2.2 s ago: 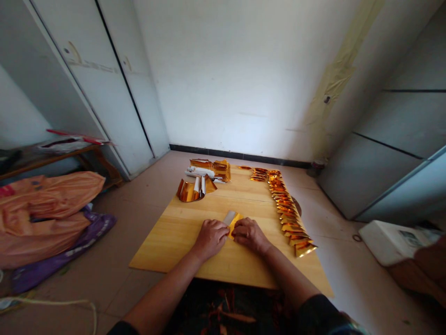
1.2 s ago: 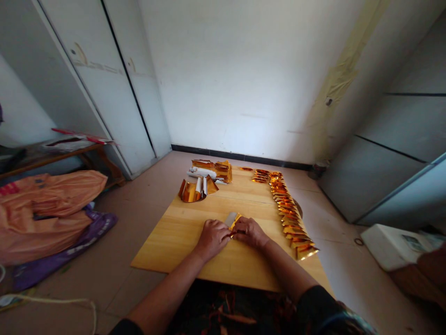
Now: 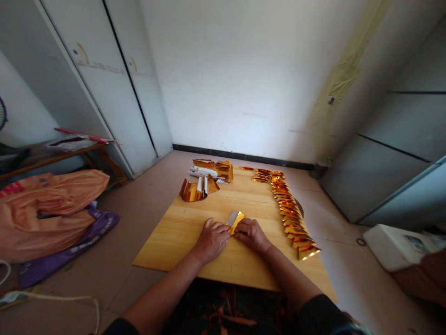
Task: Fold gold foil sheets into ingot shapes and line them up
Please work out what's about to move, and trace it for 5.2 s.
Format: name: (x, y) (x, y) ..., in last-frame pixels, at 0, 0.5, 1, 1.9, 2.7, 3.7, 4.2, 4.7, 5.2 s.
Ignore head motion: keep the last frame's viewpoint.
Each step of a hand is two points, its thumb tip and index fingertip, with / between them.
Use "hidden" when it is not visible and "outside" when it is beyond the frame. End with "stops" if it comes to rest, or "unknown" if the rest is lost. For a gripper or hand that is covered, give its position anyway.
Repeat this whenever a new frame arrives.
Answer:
left hand: (226, 238)/(231, 238) (226, 238)/(231, 238) (226, 238)/(234, 233) (228, 238)/(233, 237) (224, 223)/(225, 227) (232, 232)/(231, 230) (232, 228)/(231, 230) (232, 231)/(235, 229) (233, 232)/(234, 228)
right hand: (235, 233)/(235, 234) (237, 229)/(238, 233) (238, 228)/(238, 231) (239, 229)/(237, 229) (238, 233)/(237, 237) (241, 232)/(243, 236) (239, 230)/(240, 232) (246, 231)/(244, 230) (243, 229)/(243, 231)

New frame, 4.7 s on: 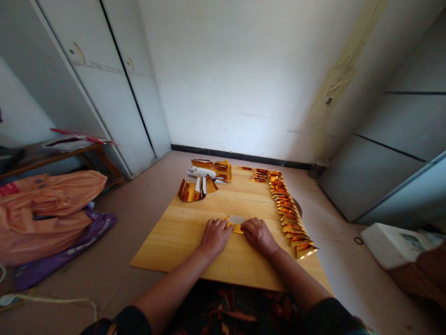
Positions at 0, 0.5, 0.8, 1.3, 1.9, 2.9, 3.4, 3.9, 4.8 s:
right hand: (243, 231)/(241, 230) (241, 229)/(241, 231) (245, 231)/(243, 217) (248, 223)/(248, 215) (244, 215)/(244, 212) (241, 229)/(238, 230) (242, 228)/(239, 231) (240, 225)/(241, 227) (242, 225)/(241, 225)

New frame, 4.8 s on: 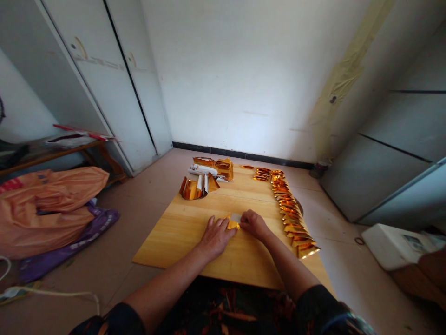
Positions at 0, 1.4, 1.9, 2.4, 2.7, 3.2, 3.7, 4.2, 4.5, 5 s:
left hand: (230, 233)/(236, 230) (224, 229)/(224, 229) (224, 229)/(224, 229) (225, 231)/(224, 229) (225, 231)/(224, 229) (226, 231)/(224, 230) (226, 231)/(225, 228) stops
right hand: (244, 223)/(243, 223) (237, 237)/(233, 228) (234, 230)/(233, 231) (236, 227)/(232, 227) (234, 231)/(231, 233) (233, 228)/(231, 228) (231, 228)/(232, 226) (231, 227)/(234, 226) (237, 225)/(235, 225) (232, 231)/(233, 224)

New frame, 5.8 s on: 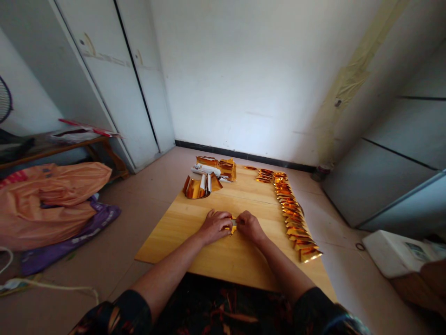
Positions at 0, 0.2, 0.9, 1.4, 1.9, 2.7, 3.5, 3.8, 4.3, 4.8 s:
left hand: (231, 232)/(231, 230) (232, 230)/(234, 227) (229, 231)/(236, 226) (230, 230)/(236, 225) (225, 230)/(228, 229) (225, 228)/(230, 226) (227, 227)/(227, 229) (224, 229)/(229, 226) (225, 224)/(227, 226) (224, 221)/(227, 224)
right hand: (241, 225)/(236, 225) (237, 233)/(236, 235) (238, 230)/(239, 233) (237, 231)/(235, 233) (235, 235)/(234, 231) (235, 234)/(236, 232) (237, 229)/(238, 231) (236, 230)/(238, 231) (237, 229)/(238, 231) (239, 226)/(238, 228)

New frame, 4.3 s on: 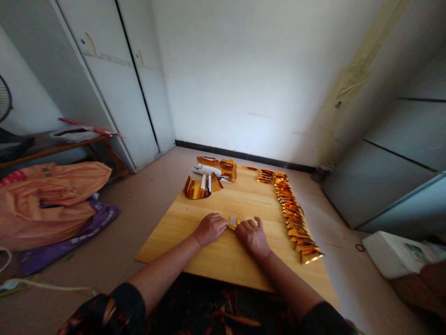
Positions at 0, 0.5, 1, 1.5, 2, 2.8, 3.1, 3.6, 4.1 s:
left hand: (226, 225)/(228, 227) (224, 222)/(228, 224) (224, 218)/(230, 212) (225, 218)/(228, 215) (226, 219)/(229, 221) stops
right hand: (238, 230)/(239, 232) (240, 226)/(238, 229) (243, 221)/(241, 221) (241, 221)/(242, 224) (242, 223)/(241, 225) (244, 220)/(243, 223) (239, 220)/(238, 221) (230, 221)/(235, 221) (231, 221)/(236, 219)

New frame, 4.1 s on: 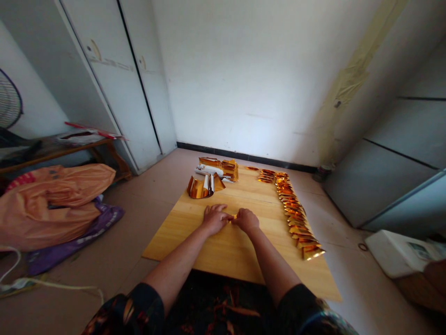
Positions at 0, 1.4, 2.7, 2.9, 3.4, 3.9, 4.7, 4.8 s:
left hand: (227, 220)/(232, 218) (226, 221)/(231, 218) (235, 220)/(239, 221) (237, 220)/(238, 221) (234, 220)/(239, 221) (228, 229)/(233, 229) (224, 232)/(233, 231) (226, 232)/(233, 231)
right hand: (233, 220)/(238, 217) (233, 220)/(233, 220) (244, 219)/(246, 221) (245, 219)/(247, 220) (253, 222)/(253, 224) (235, 217)/(233, 218) (233, 218)/(233, 218) (232, 219)/(233, 217)

